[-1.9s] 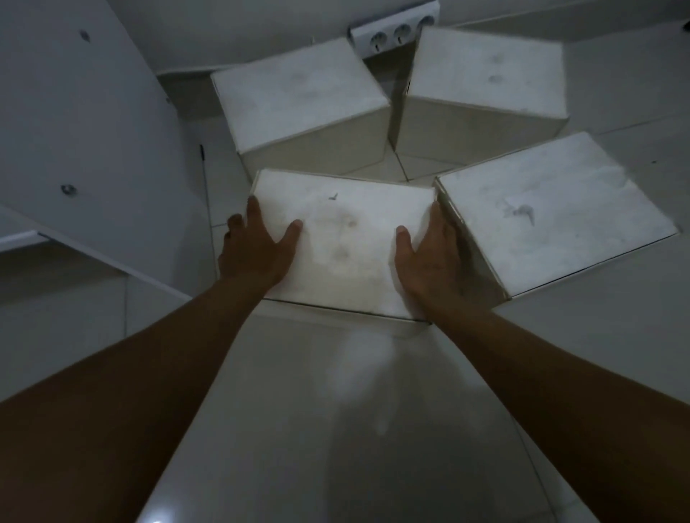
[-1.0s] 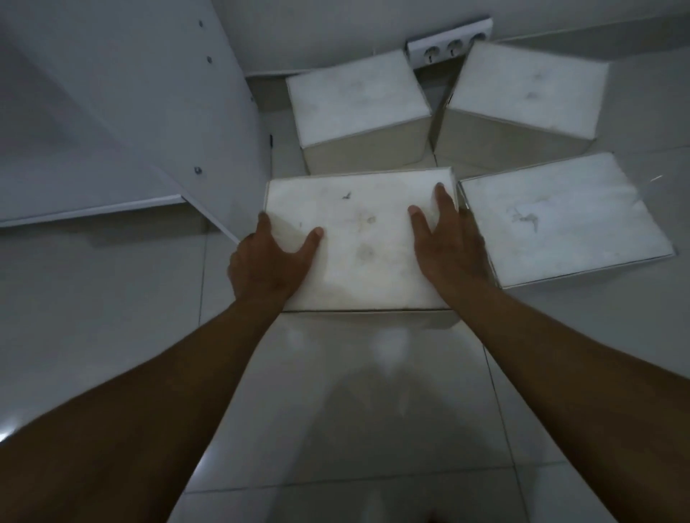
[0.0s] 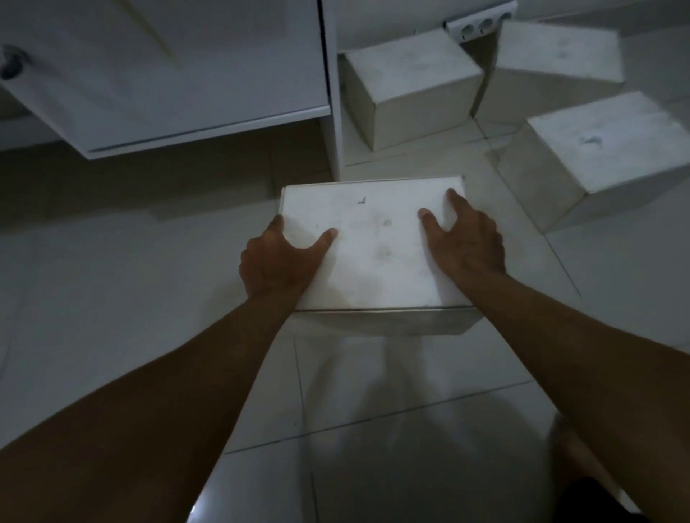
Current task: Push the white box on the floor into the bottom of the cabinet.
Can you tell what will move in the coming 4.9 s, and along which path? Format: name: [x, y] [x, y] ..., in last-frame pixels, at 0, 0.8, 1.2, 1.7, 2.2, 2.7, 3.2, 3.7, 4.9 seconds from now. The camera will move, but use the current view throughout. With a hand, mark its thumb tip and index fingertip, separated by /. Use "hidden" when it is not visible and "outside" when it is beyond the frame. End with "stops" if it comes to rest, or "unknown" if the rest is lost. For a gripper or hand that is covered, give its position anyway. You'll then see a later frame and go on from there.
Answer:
white cardboard box: [379, 248] [263, 278] [262, 276] [274, 268] [270, 266] [274, 251] [271, 247] [284, 225] [281, 169]
left hand: [332, 228]/[283, 223] [233, 268]/[185, 255] [235, 287]/[162, 306] [242, 247]/[190, 253] [255, 260]/[184, 265] [262, 240]/[219, 226] [273, 331]/[267, 264] [275, 292]/[274, 234] [263, 215]/[264, 176]
right hand: [427, 206]/[456, 186] [309, 247]/[334, 224] [276, 235]/[291, 205] [292, 243]/[308, 214] [295, 245]/[321, 219] [304, 253]/[333, 226] [297, 320]/[300, 260] [314, 278]/[308, 231] [303, 205]/[295, 176]

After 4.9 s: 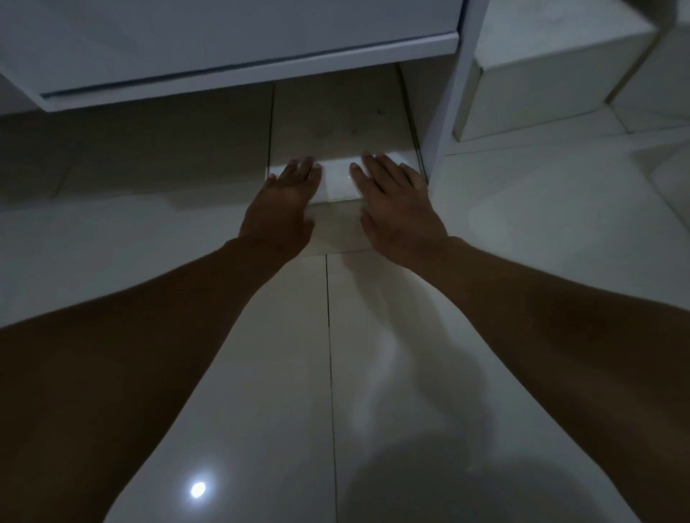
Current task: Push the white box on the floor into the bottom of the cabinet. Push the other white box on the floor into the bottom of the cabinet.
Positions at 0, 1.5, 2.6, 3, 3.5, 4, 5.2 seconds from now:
white cardboard box: [343, 151] hidden hidden hidden hidden hidden [334, 167]
white cardboard box: [675, 183] [675, 183] [626, 253] [616, 246] [626, 240] [643, 249] [493, 347]
left hand: [307, 218]/[314, 162] outside outside outside outside outside unknown
right hand: [366, 209]/[359, 165] outside outside outside outside outside unknown

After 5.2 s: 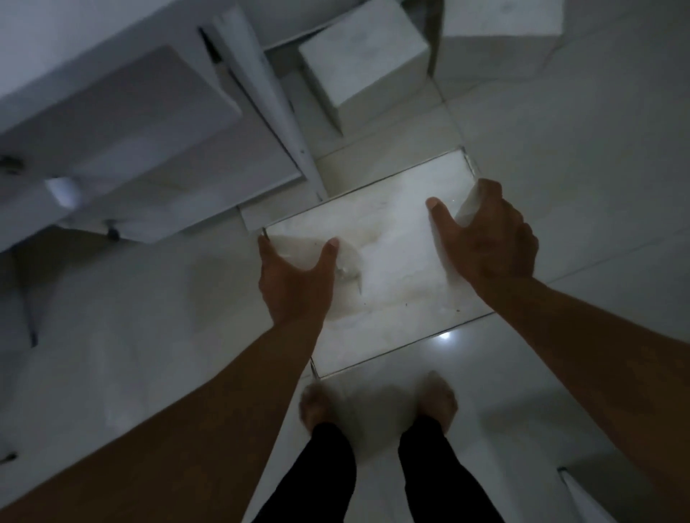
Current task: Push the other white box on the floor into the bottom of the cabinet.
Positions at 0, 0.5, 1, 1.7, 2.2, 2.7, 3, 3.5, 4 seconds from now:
white cardboard box: [383, 261] [224, 341] [167, 349] [216, 309] [215, 310] [205, 310] [208, 302] stops
left hand: [334, 236]/[267, 228] [185, 318]/[131, 306] [128, 328]/[88, 321] [186, 295]/[159, 293] [194, 284]/[180, 266] [185, 303]/[166, 295] [186, 303]/[167, 302] [197, 306]/[174, 294] [200, 317]/[183, 311]
right hand: [436, 200]/[480, 190] [271, 280]/[324, 263] [200, 303]/[242, 284] [233, 277]/[260, 261] [228, 345]/[226, 303] [238, 323]/[225, 292] [245, 303]/[232, 279] [225, 355]/[218, 308] [239, 350]/[222, 312]

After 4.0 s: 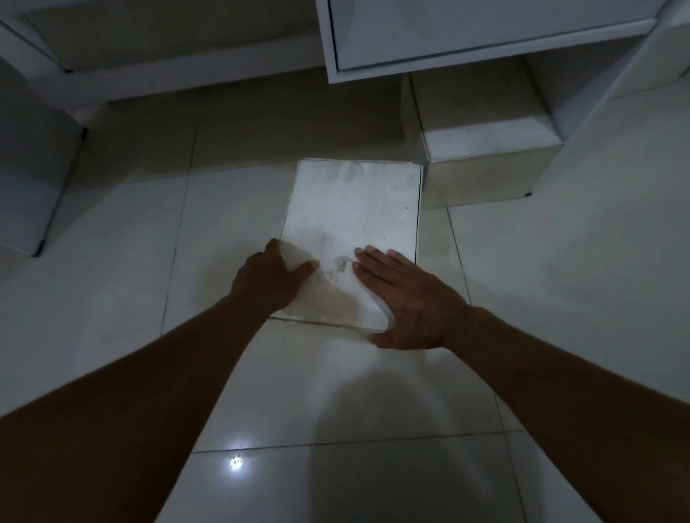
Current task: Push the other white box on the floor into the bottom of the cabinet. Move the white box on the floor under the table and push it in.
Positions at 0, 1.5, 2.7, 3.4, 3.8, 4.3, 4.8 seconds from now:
white cardboard box: [349, 239] [364, 145] [376, 119] [376, 119] hidden hidden hidden
left hand: [315, 260]/[282, 249] [364, 193]/[351, 132] [401, 155]/[393, 132] unknown
right hand: [368, 337]/[360, 261] [398, 187]/[433, 130] [444, 161]/[455, 133] unknown

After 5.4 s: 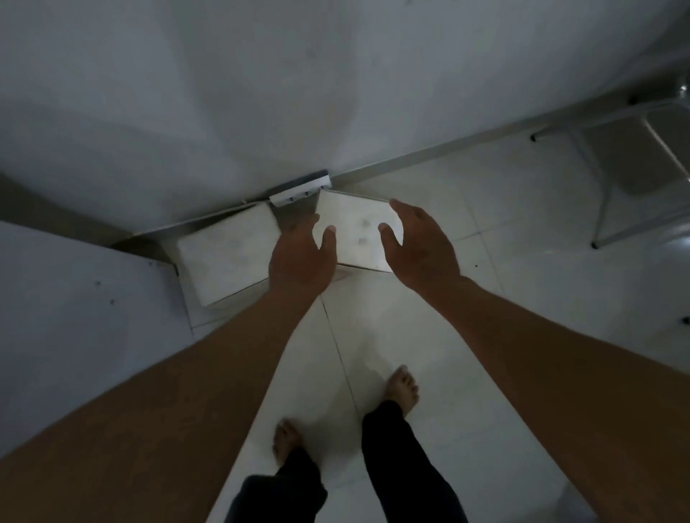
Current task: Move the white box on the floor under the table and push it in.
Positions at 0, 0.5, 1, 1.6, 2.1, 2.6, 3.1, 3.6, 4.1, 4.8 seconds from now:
white cardboard box: [358, 232] [358, 232] [360, 235] [361, 237] [373, 231] [355, 223] [3, 329] hidden hidden hidden
left hand: [329, 228]/[315, 217] [344, 205]/[331, 206] [338, 209]/[317, 199] [344, 210]/[316, 201] [347, 194]/[311, 189] [287, 152]/[216, 159] unknown
right hand: [385, 225]/[394, 200] [397, 206]/[411, 196] [391, 218]/[412, 207] [390, 218]/[412, 213] [414, 201]/[441, 194] [430, 151]/[472, 134] outside/[252, 38] unknown

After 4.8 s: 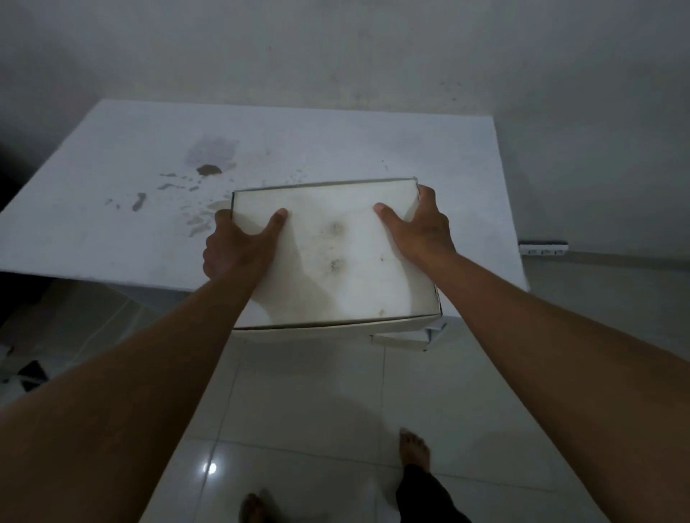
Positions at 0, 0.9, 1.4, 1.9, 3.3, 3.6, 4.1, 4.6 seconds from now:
white cardboard box: [332, 257] [251, 429] [228, 430] [240, 388] [272, 381] [273, 376] [277, 367] [277, 363]
left hand: [283, 207]/[233, 214] [205, 376]/[170, 361] [196, 384]/[169, 376] [216, 360]/[195, 357] [255, 412]/[264, 371] [253, 402]/[262, 367] [263, 378]/[248, 365] [265, 361]/[250, 347]
right hand: [380, 202]/[417, 188] [306, 390]/[357, 369] [275, 397]/[318, 381] [269, 364]/[297, 352] [290, 362]/[299, 348] [292, 365]/[304, 351] [294, 367]/[309, 354] [284, 377]/[300, 363]

